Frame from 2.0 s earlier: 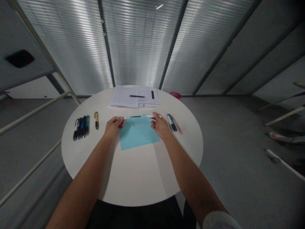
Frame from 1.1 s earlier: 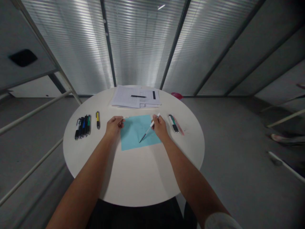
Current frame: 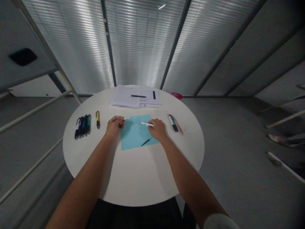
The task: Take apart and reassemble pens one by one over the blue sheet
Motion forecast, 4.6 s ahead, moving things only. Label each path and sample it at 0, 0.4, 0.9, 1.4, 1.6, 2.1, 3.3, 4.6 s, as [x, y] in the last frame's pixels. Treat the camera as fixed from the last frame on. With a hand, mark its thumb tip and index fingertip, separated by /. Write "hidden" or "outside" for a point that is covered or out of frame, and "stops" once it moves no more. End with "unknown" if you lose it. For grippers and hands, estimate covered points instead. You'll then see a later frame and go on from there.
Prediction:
black and white pen front section: [123, 119] [127, 121] [131, 128] [132, 128] [132, 128] [131, 128] [130, 129] [130, 125]
thin ink refill: [147, 141] [147, 141] [147, 141] [147, 141] [147, 141] [147, 141] [147, 141] [150, 117]
left hand: [124, 118]/[123, 119] [128, 122]/[126, 121] [129, 129]/[130, 125] [122, 123]/[122, 118] [123, 124]/[123, 119] [128, 128]/[131, 125] [130, 130]/[132, 128] [131, 126]/[131, 125]
right hand: [150, 126]/[148, 124] [149, 127]/[145, 123] [152, 124]/[148, 120] [152, 124]/[149, 120] [151, 126]/[147, 124] [148, 130]/[145, 130] [146, 135]/[140, 131] [150, 118]/[149, 116]

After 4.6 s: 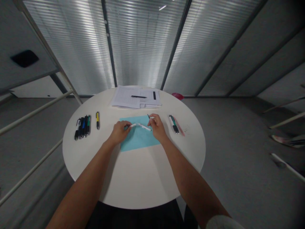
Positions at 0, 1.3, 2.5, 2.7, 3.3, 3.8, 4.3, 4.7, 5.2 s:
thin ink refill: [150, 118] [151, 118] [150, 119] [148, 121] [146, 125] [146, 124] [146, 123] [147, 122] [143, 125]
left hand: [131, 127]/[132, 126] [136, 128]/[136, 126] [137, 129]/[138, 128] [137, 129]/[138, 128] [137, 128]/[138, 127] [137, 128]/[138, 128] [135, 127]/[138, 127] [136, 127]/[138, 127] [137, 130]/[140, 128]
right hand: [150, 119]/[149, 117] [151, 118]/[148, 118] [145, 122]/[144, 123] [143, 125]/[142, 124] [148, 119]/[143, 120] [144, 123]/[144, 122] [146, 123]/[147, 120] [148, 122]/[149, 118] [147, 121]/[143, 123]

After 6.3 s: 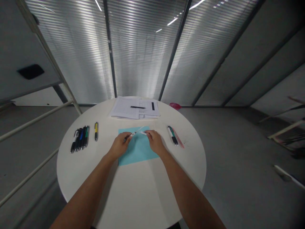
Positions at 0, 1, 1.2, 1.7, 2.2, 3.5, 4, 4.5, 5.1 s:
white pen barrel: [146, 134] [158, 127] [157, 127] [156, 128] [155, 128] [156, 129] [157, 129] [151, 132] [153, 130]
thin ink refill: [138, 131] [139, 131] [141, 132] [142, 134] stops
right hand: [147, 133]/[144, 132] [157, 126]/[156, 128] [157, 125]/[156, 128] [158, 125]/[155, 128] [154, 127]/[154, 128] [152, 129]/[154, 130] [154, 127]/[155, 128] [147, 132]/[148, 132] [150, 129]/[150, 129]

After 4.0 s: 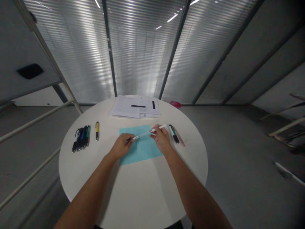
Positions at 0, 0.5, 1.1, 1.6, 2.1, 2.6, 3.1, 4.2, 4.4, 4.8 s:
white pen barrel: [159, 128] [153, 131] [155, 129] [157, 128] [160, 128] [156, 128] [156, 128] [158, 127] [158, 131] [158, 130]
right hand: [156, 126]/[156, 127] [149, 130]/[149, 131] [151, 128]/[151, 128] [156, 125]/[154, 127] [160, 123]/[156, 126] [156, 125]/[151, 127] [155, 125]/[151, 126] [150, 129]/[150, 130] [148, 132]/[149, 130] [148, 131]/[150, 131]

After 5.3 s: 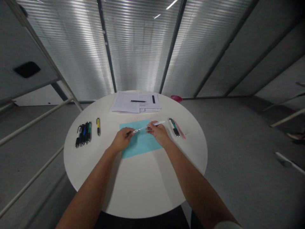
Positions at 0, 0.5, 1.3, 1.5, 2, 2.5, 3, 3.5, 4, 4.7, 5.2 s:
white pen barrel: [159, 123] [159, 122] [159, 122] [159, 121] [157, 123] [155, 121] [153, 123] [147, 126] [148, 129] stops
right hand: [149, 124]/[151, 124] [154, 120]/[152, 123] [155, 122]/[155, 116] [164, 119]/[154, 117] [165, 118]/[152, 122] [157, 117]/[152, 121] [154, 119]/[150, 123] [146, 129]/[149, 123] [147, 126]/[149, 129] [150, 126]/[149, 125] [150, 124]/[148, 126]

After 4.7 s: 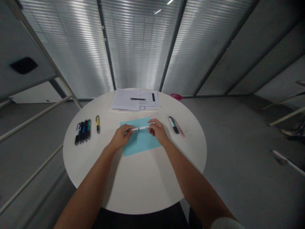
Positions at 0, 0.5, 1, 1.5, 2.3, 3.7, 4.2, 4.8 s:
right hand: [150, 124]/[149, 123] [150, 122]/[148, 124] [150, 122]/[148, 123] [150, 122]/[149, 123] [150, 123]/[148, 123] [151, 120]/[152, 130] [151, 121]/[150, 128] [154, 117]/[150, 119]

